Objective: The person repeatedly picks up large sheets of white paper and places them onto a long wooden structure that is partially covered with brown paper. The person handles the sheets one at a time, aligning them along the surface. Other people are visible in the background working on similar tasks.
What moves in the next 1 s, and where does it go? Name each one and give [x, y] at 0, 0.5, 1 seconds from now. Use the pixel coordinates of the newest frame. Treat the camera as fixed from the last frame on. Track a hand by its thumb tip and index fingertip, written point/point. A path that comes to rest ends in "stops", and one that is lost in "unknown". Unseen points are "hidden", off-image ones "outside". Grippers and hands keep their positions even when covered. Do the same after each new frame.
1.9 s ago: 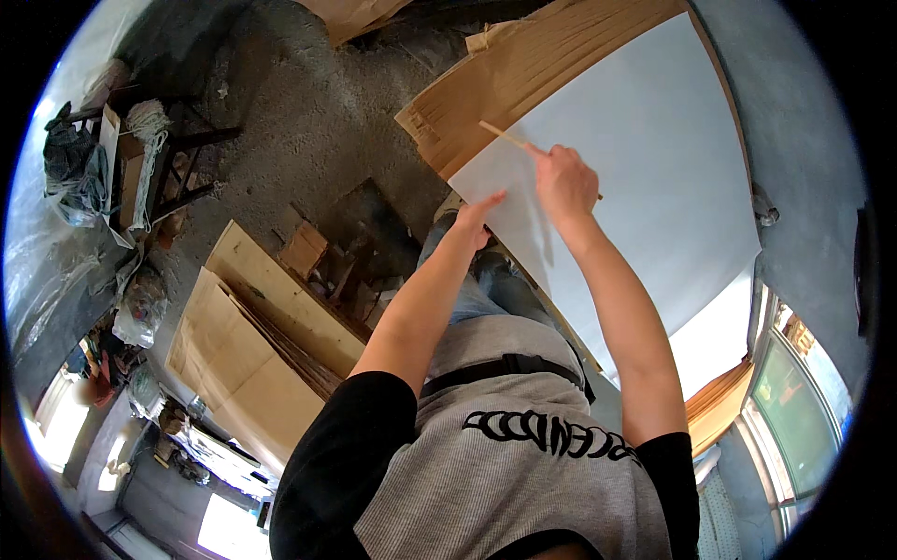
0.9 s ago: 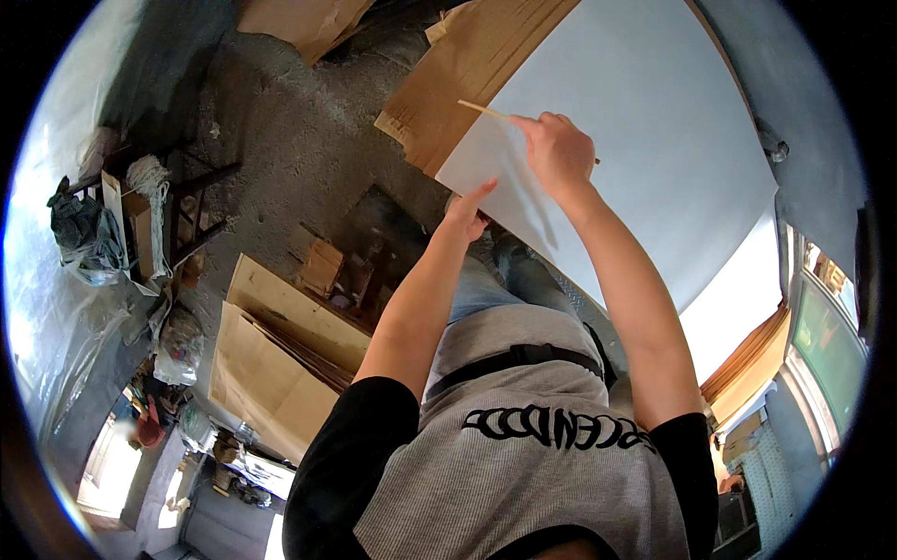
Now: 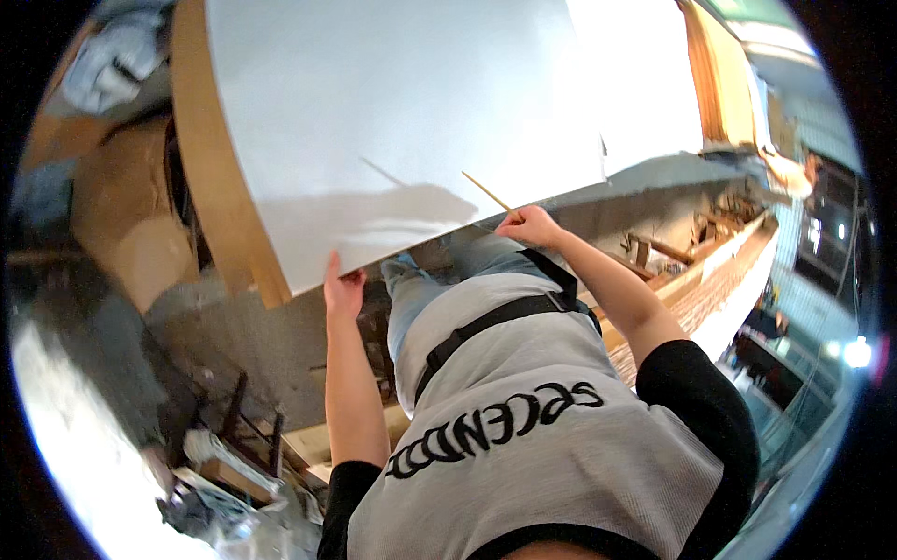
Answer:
thin wooden stick: [499, 202] [523, 197] [532, 201]
large white paper sheet: [399, 112] [412, 104] [436, 85]
thin bunch of large brown paper sheets: [207, 140] [213, 22] outside
left hand: [333, 253]/[343, 251] [302, 277]/[314, 285] [280, 288]/[292, 295]
right hand: [500, 233]/[506, 232] [521, 208]/[517, 225] [522, 207]/[519, 226]

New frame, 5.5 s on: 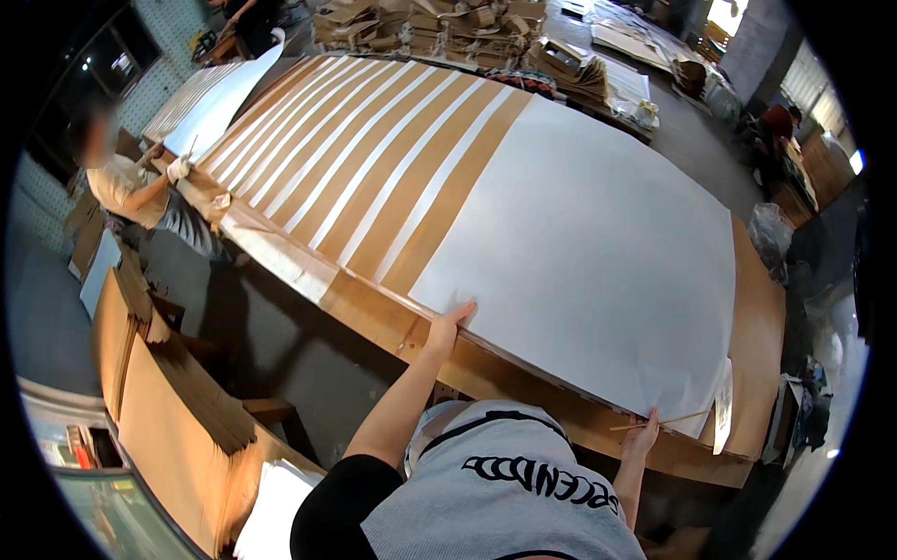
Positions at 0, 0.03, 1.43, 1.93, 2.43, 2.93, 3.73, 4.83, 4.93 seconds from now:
large white paper sheet: [596, 259] [595, 261] [591, 270] [589, 265] [583, 280] [582, 292] [600, 279] [593, 260] [588, 256]
thin bunch of large brown paper sheets: [455, 189] [455, 187] [447, 203] [447, 201] [445, 201] [465, 183] [474, 178] [465, 174] [465, 174]
left hand: [469, 305]/[471, 301] [468, 304]/[471, 301] [403, 295]/[407, 304] [403, 296]/[406, 305] [416, 301]/[405, 297] [461, 337]/[466, 329] [449, 333]/[454, 327] [453, 332]/[452, 329] [457, 335]/[457, 332]
right hand: [658, 411]/[656, 403] [657, 410]/[655, 403] [663, 410]/[659, 402] [662, 410]/[658, 403] [655, 411]/[651, 406] [648, 411]/[642, 405] [656, 419]/[644, 422] [702, 441]/[697, 442] [699, 442]/[690, 444]

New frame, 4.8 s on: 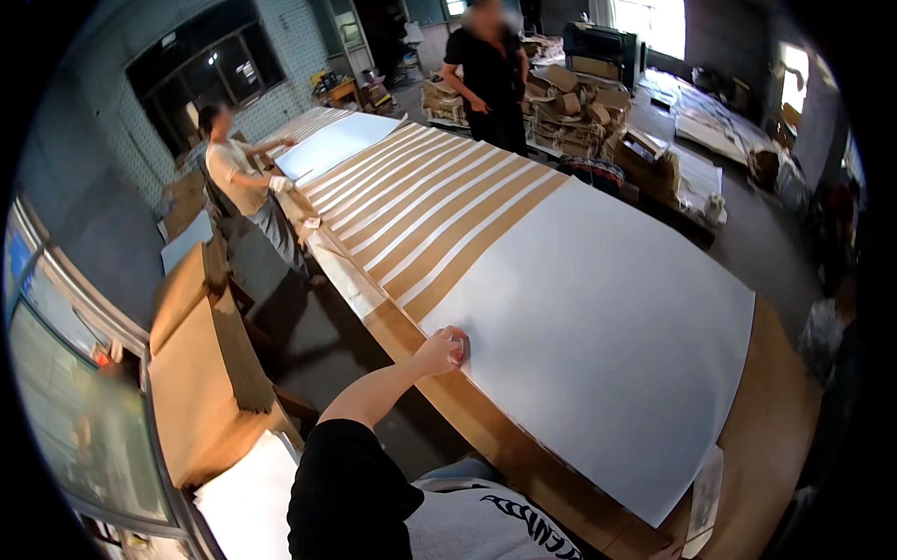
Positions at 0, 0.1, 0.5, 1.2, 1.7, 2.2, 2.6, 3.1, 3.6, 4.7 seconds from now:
large white paper sheet: [610, 336] [606, 331] [622, 316] stops
flat metal blade: [705, 500] [705, 500] [705, 500] [705, 500] [709, 499] [711, 526] outside [660, 554] outside hidden
left hand: [455, 363]/[454, 359] [458, 366]/[457, 363] [490, 357]/[492, 348] unknown
right hand: [684, 542]/[680, 543] [679, 541]/[671, 542] outside outside outside outside outside outside outside unknown

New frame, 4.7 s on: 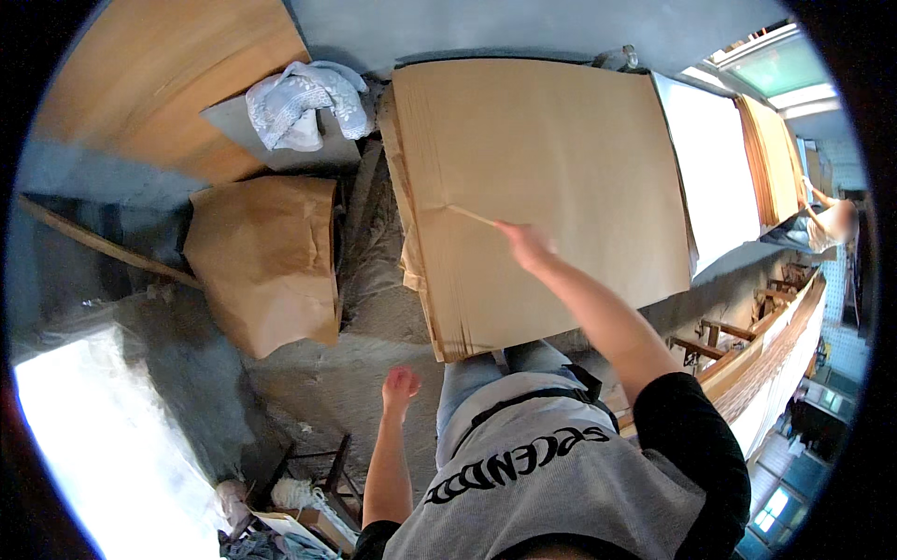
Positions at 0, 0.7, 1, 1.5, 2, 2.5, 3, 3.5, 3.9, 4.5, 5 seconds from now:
thin wooden stick: [491, 221] [512, 219] [514, 214] [506, 240] [550, 254] [581, 239] [678, 271] [654, 309] [673, 296] [691, 269] [702, 251]
thin bunch of large brown paper sheets: [547, 196] [547, 196] [549, 200] [553, 200] [554, 208] [544, 230] [539, 228] [540, 219] [549, 197] [546, 202] [541, 200]
large white paper sheet: [708, 168] [708, 168] [708, 168] [708, 168] [708, 168] [708, 168] [708, 168] [708, 168] [708, 168] [708, 168] [727, 189]
left hand: [407, 373]/[410, 375] [407, 379]/[410, 380] [413, 375]/[414, 372] [449, 285]/[449, 282] [464, 287]/[460, 288] [472, 333]/[478, 324] [518, 322]/[520, 326] [512, 326]/[516, 329] [500, 326]/[503, 328] [491, 344]/[498, 349] [488, 345]/[487, 346]
right hand: [508, 235]/[495, 224] [526, 229]/[514, 220] [526, 227]/[515, 217] [530, 254]/[518, 244] [565, 275]/[555, 263] [601, 259]/[594, 248] [684, 285]/[681, 281] [661, 322]/[658, 317] [677, 309]/[676, 311] [688, 264]/[688, 266] [700, 258]/[700, 260]

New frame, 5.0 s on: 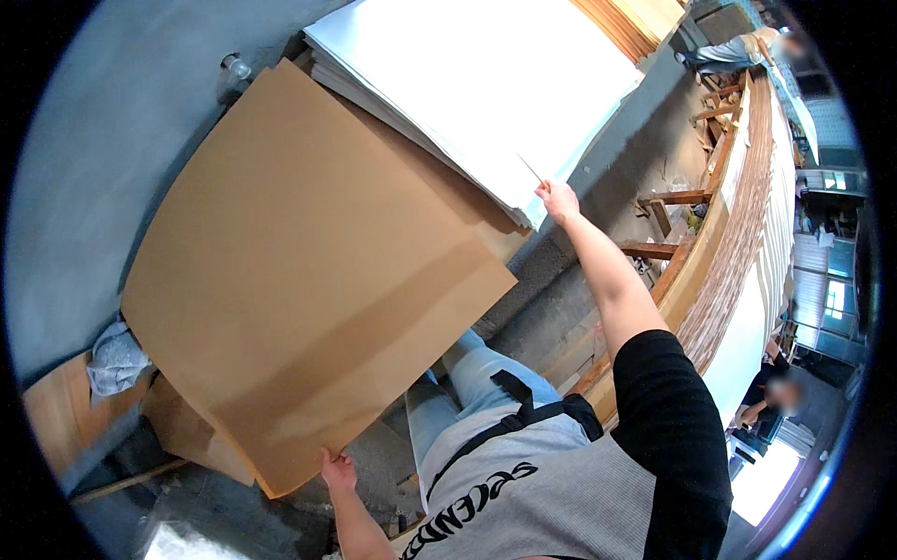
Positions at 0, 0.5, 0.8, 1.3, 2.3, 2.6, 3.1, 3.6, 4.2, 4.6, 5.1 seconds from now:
thin wooden stick: [537, 178] [490, 152] [239, 299] [312, 484] [517, 275] [518, 281] [458, 300] [506, 252] [507, 256] [506, 261] [502, 268]
thin bunch of large brown paper sheets: [301, 273] [281, 285] [255, 316] [215, 384] [200, 400] [202, 409] [225, 427] [245, 416] [252, 414] [256, 414] [233, 417]
large white paper sheet: [476, 91] [387, 136] [268, 407] [234, 421] [297, 354] [301, 370] [275, 410] [286, 397] stops
left hand: [320, 449]/[326, 445] [335, 434]/[345, 431] [340, 418]/[348, 414] [342, 414]/[351, 408] [335, 433]/[342, 431] [334, 439]/[340, 438] [333, 428]/[339, 422] [347, 422]/[352, 417] [328, 438]/[333, 435] [325, 438]/[331, 433] [321, 442]/[330, 441]
right hand: [537, 192]/[542, 191] [500, 160]/[499, 157] [294, 327]/[295, 318] [313, 466]/[312, 456] [496, 292]/[495, 295] [494, 291]/[495, 296] [456, 321]/[457, 329] [490, 258]/[490, 266] [497, 266]/[495, 272] [497, 273]/[496, 278] [494, 285]/[493, 289]

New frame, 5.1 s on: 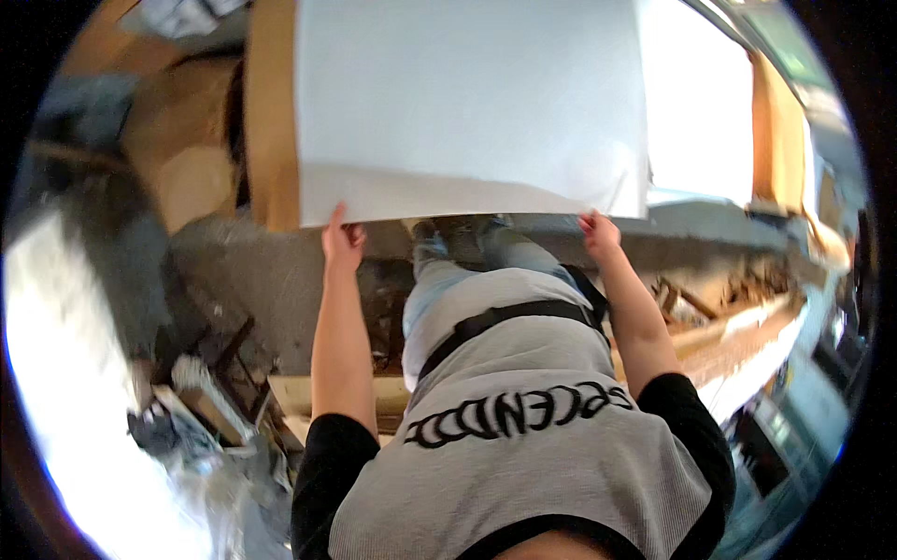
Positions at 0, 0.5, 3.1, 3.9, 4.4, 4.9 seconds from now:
thin wooden stick: [611, 204] [586, 208] hidden [565, 433] [564, 429] [558, 429]
thin bunch of large brown paper sheets: [273, 112] [268, 71] [712, 540] [678, 428] [677, 423] [678, 419]
large white paper sheet: [469, 98] [466, 103] hidden [625, 454] [628, 447] [634, 441]
right hand: [595, 210]/[590, 213] [571, 217]/[562, 230] outside [571, 434]/[563, 428] [570, 427]/[563, 422] [564, 427]/[556, 422]

